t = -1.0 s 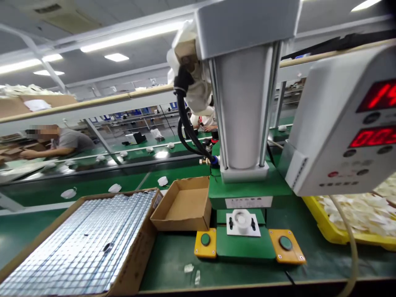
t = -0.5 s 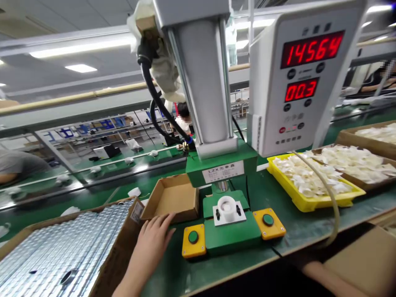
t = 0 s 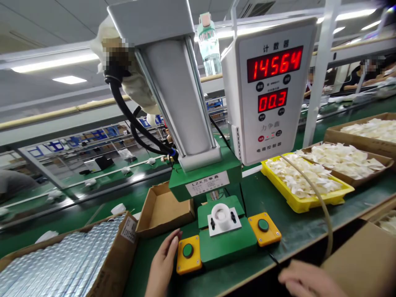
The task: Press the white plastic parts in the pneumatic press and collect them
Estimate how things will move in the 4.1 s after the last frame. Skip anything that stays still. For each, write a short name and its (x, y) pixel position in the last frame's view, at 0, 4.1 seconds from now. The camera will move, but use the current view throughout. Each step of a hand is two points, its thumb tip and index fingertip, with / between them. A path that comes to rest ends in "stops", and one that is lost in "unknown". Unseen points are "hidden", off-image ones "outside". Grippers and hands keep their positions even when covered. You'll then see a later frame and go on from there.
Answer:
left hand: (177, 238)/(180, 231) (180, 250)/(179, 246)

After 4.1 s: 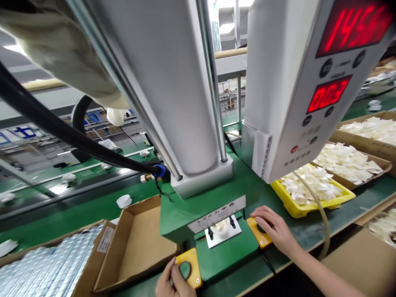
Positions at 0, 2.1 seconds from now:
white plastic part with round metal insert: (220, 226) (219, 248)
left hand: (174, 267)/(173, 258) outside
right hand: (258, 219)/(253, 219) (202, 265)/(198, 245)

